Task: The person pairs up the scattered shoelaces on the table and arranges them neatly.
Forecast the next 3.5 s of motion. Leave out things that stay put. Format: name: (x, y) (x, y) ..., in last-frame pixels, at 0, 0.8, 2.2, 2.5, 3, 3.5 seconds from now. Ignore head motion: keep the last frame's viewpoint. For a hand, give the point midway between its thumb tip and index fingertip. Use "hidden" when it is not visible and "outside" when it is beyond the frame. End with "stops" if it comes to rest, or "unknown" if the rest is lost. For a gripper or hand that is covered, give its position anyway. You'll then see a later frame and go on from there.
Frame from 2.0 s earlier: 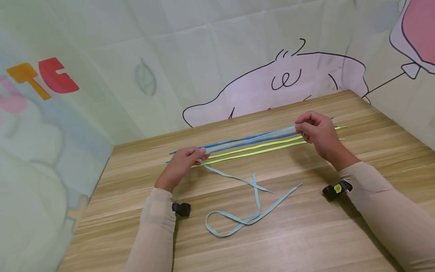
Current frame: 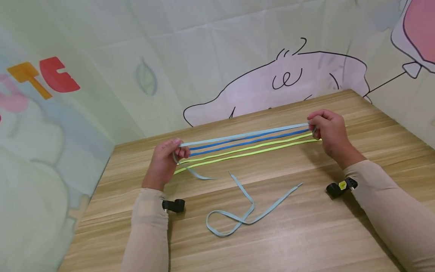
light blue shoelace: (235, 138) (237, 137) (243, 146) (243, 148) (244, 151) (244, 154)
left hand: (172, 147) (161, 147) (163, 156) (164, 160) (164, 162) (168, 166)
right hand: (299, 119) (302, 124) (305, 131) (305, 132) (306, 134) (306, 136)

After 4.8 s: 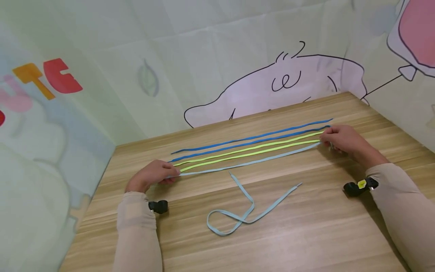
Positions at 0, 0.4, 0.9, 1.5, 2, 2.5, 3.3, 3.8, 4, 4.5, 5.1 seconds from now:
left hand: (172, 175) (172, 173) (173, 168) (170, 164) (172, 161) (184, 160) (221, 175) (224, 181) (222, 181) (221, 171) (211, 161)
right hand: (312, 141) (313, 140) (315, 140) (317, 137) (319, 134) (312, 132) (297, 132) (288, 137) (285, 140) (279, 156) (281, 177)

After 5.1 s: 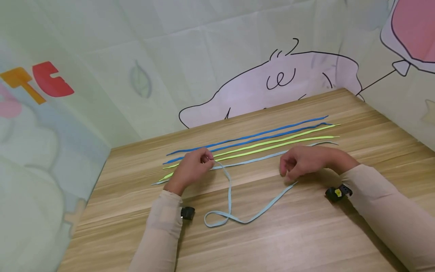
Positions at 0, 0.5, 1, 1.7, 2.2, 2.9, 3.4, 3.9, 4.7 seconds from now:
light blue shoelace: (205, 218) (204, 217) (203, 216) (216, 205) (237, 180) (260, 172) (260, 167) (259, 166) (258, 160)
left hand: (206, 161) (199, 160) (197, 155) (193, 153) (189, 152) (186, 149) (188, 147) (180, 155) (170, 164)
right hand: (276, 176) (281, 186) (287, 183) (288, 157) (295, 128) (325, 116) (329, 116) (331, 118) (338, 119)

